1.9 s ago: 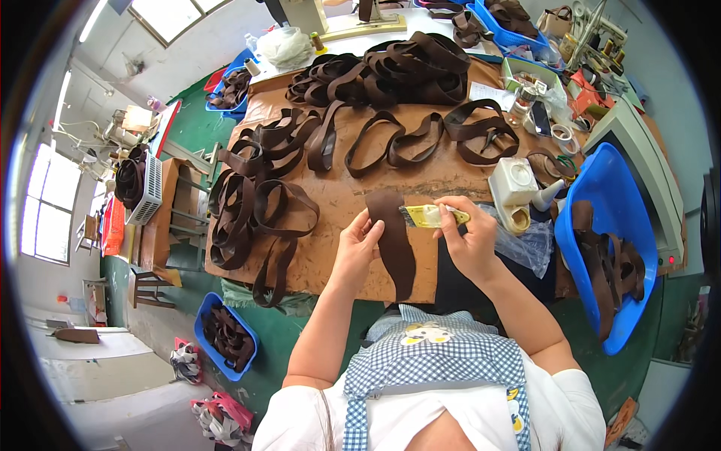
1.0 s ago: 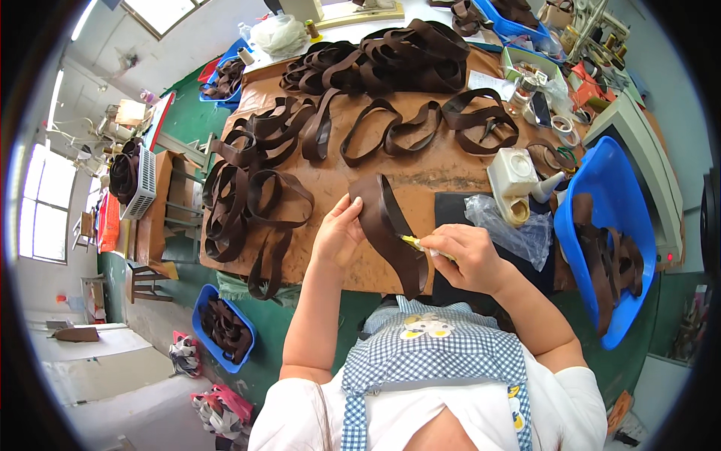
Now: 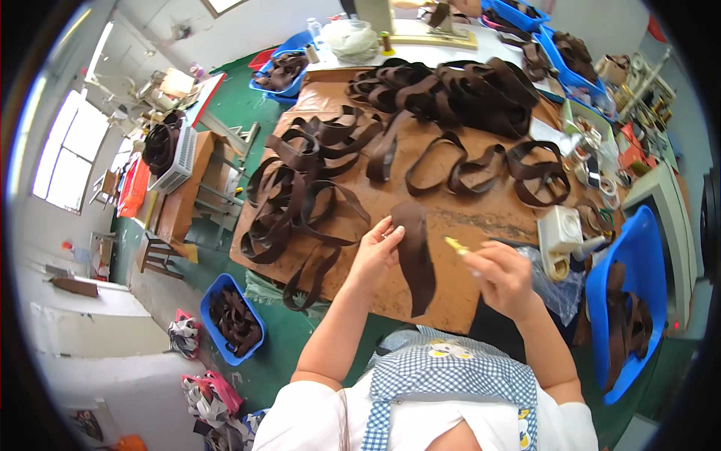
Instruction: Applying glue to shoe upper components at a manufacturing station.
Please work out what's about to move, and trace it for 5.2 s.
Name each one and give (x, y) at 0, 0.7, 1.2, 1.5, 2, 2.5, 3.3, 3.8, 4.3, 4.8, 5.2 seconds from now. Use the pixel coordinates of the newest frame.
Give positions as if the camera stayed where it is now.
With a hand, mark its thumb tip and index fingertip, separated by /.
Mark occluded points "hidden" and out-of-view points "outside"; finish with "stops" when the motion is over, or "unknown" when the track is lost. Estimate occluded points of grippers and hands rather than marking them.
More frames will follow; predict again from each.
yellow glue brush: (460, 248) (508, 276) (515, 293) (503, 285) (545, 332) (556, 358) (565, 301) (567, 275) (561, 265) (552, 266) (536, 307)
brown leather loop: (415, 255) (338, 171) (373, 199) (369, 225) (397, 226) stops
brown leather loop: hidden hidden hidden (612, 279) (612, 279) (606, 275) (444, 264) (470, 264) (498, 235) (498, 248) (497, 258)
left hand: (401, 228)/(402, 216) (300, 169)/(298, 158) (334, 200)/(335, 186) (334, 227)/(335, 222) (514, 241)/(518, 233) (602, 276)/(601, 252) (442, 288)/(441, 276) (467, 288)/(465, 261) (489, 282)/(493, 246) unknown
right hand: (477, 269)/(472, 258) (520, 279)/(517, 274) (526, 297)/(523, 291) (511, 293)/(511, 287) (548, 335)/(549, 331) (557, 361)/(560, 357) (572, 301)/(571, 297) (573, 272)/(573, 270) (578, 264)/(571, 259) (563, 265)/(559, 259) (540, 315)/(545, 306)

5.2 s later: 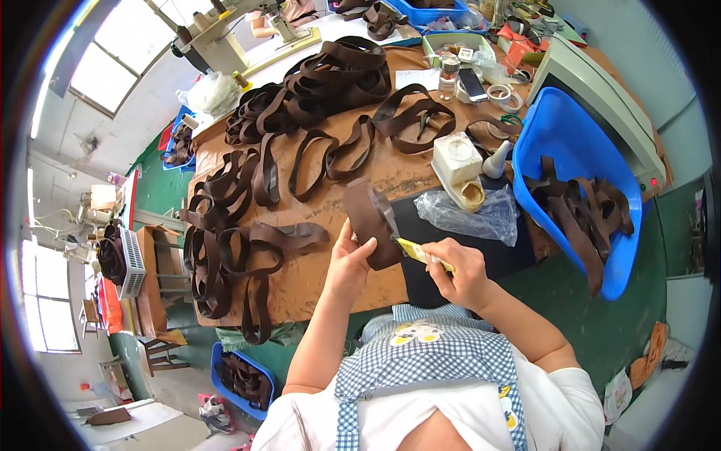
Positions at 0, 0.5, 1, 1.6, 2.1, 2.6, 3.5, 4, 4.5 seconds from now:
yellow glue brush: (419, 253) (479, 214) (410, 194) (405, 243) (403, 251) (370, 250) (353, 238) (380, 215) (415, 233)
brown leather loop: (371, 223) (367, 228) (366, 230) (371, 238) (366, 241) (349, 269) (340, 273) (278, 286) (268, 306)
left hand: (375, 241)/(365, 211) (377, 250)/(373, 223) (366, 227)/(366, 210) (352, 218)/(354, 209) (338, 219)/(340, 213) (318, 246)/(327, 236) (322, 250)/(329, 242) (252, 301)/(246, 294) (226, 309)/(222, 302)
right hand: (433, 258)/(428, 248) (490, 209)/(485, 207) (426, 188)/(418, 183) (419, 247)/(411, 238) (419, 262)/(409, 253) (398, 247)/(382, 245) (375, 241)/(368, 234) (393, 214)/(389, 211) (419, 239)/(422, 234)

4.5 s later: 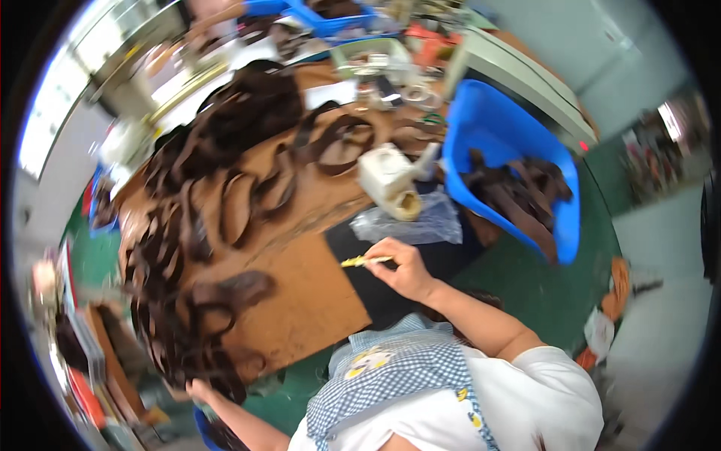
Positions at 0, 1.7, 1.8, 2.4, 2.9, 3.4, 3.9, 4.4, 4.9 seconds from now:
yellow glue brush: (364, 260) (419, 199) (418, 200) (403, 228) (346, 239) (333, 234) (352, 283) (388, 282) (399, 239)
brown leather loop: (531, 221) (317, 291) (316, 292) (314, 294) (293, 263) (292, 259) (305, 276) (310, 275) (310, 258)
left hand: (189, 381)/(183, 374) (312, 316)/(295, 317) (313, 318)/(299, 320) (312, 314)/(307, 305) (316, 290)/(297, 274) (315, 291)/(295, 276) (308, 289)/(294, 270) (299, 289)/(299, 279) (318, 279)/(304, 266)
right hand: (370, 265)/(371, 260) (420, 196)/(417, 192) (421, 197)/(418, 193) (415, 214)/(407, 215) (359, 228)/(349, 223) (342, 223)/(335, 218) (362, 279)/(354, 271) (400, 275)/(392, 271) (416, 232)/(406, 225)

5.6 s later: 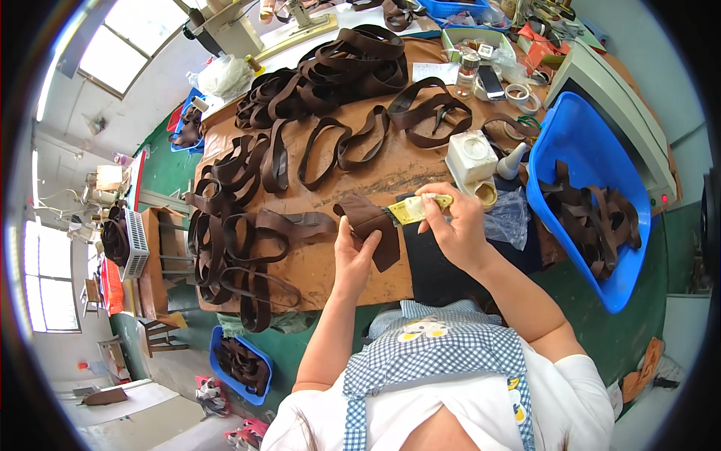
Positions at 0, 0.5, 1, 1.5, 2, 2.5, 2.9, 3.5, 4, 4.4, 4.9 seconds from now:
yellow glue brush: (416, 209) (420, 251) (437, 236) (401, 231) (401, 252) (393, 215) (413, 193) (456, 225) (501, 259) (528, 300) (528, 284)
brown leather loop: (370, 229) (380, 243) (381, 249) (371, 251) (361, 250) (359, 245) (322, 214) (296, 176) hidden hidden hidden
brown leather loop: hidden hidden hidden hidden hidden hidden hidden hidden (612, 224) (609, 236) (641, 164)
left hand: (378, 231)/(366, 212) (365, 222)/(358, 213) (377, 245)/(365, 215) (375, 240)/(370, 218) (365, 232)/(363, 218) (367, 238)/(360, 220) (325, 220)/(323, 201) (311, 190)/(313, 183) (427, 183)/(431, 173) (591, 201)/(601, 200) (589, 175)/(586, 164)
right hand: (428, 200)/(422, 195) (432, 257)/(427, 244) (452, 234)/(446, 228) (425, 239)/(411, 229) (421, 265)/(408, 259) (414, 227)/(398, 219) (430, 202)/(420, 191) (469, 233)/(465, 222) (503, 266)/(504, 257) (527, 307)/(531, 300) (529, 292)/(533, 282)

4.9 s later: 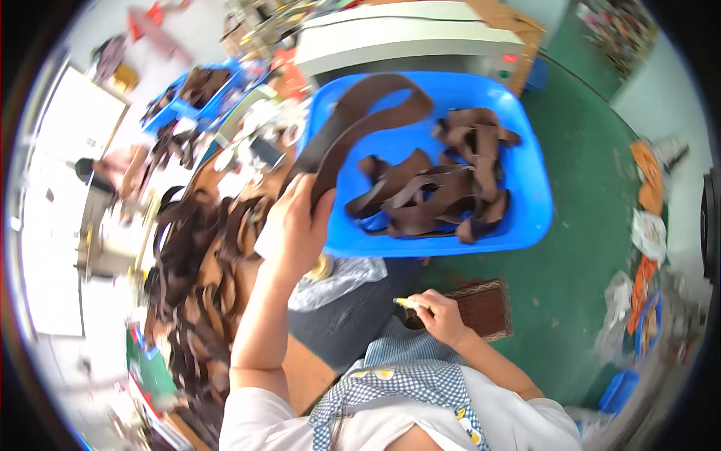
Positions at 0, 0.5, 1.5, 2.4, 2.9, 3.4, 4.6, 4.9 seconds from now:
yellow glue brush: (410, 303) (326, 261) (317, 285) (245, 337) (273, 368) (254, 348) (235, 345) (254, 362)
brown leather loop: (355, 126) (287, 355) (264, 370) (231, 356) (238, 366) (243, 367) (235, 369) (240, 373)
left hand: (332, 198)/(323, 189) (311, 356)/(306, 357) (284, 373)/(277, 360) (268, 362)/(253, 348) (251, 363)/(246, 350) (263, 367)/(261, 351) (254, 360)/(246, 347) (247, 360)/(242, 348)
right hand: (418, 307)/(413, 298) (331, 260)/(326, 254) (319, 271)/(317, 272) (242, 329)/(242, 326) (276, 362)/(271, 360) (258, 342)/(252, 340) (237, 339)/(233, 336) (257, 355)/(251, 353)

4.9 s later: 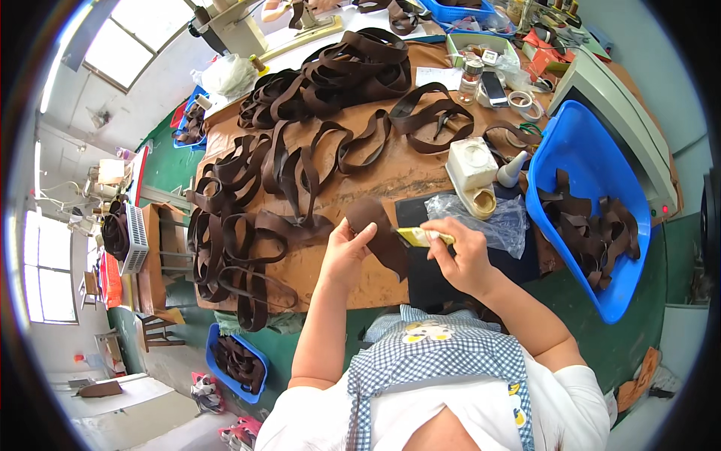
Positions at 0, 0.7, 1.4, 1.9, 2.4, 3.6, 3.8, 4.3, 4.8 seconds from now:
yellow glue brush: (420, 237) (411, 212) (411, 255) (392, 214) (415, 219) (509, 279) (515, 288) (509, 255) (493, 207)
brown leather loop: (379, 235) (378, 241) (366, 251) (357, 257) (308, 275) hidden hidden (333, 298) (333, 298)
brown leather loop: hidden hidden hidden hidden hidden (590, 244) (591, 245) (486, 185) (381, 258)
left hand: (375, 226)/(372, 211) (373, 229)/(373, 217) (347, 220)/(352, 215) (360, 238)/(360, 225) (290, 267)/(294, 255) (577, 240)/(578, 231) (582, 241)/(583, 232) (482, 187)/(474, 181) (398, 228)/(393, 217)
right hand: (435, 233)/(428, 227) (424, 211)/(418, 204) (432, 260)/(419, 253) (417, 219)/(403, 210) (427, 215)/(419, 210) (507, 285)/(511, 277) (515, 292)/(518, 285) (517, 255)/(514, 249) (495, 210)/(495, 202)

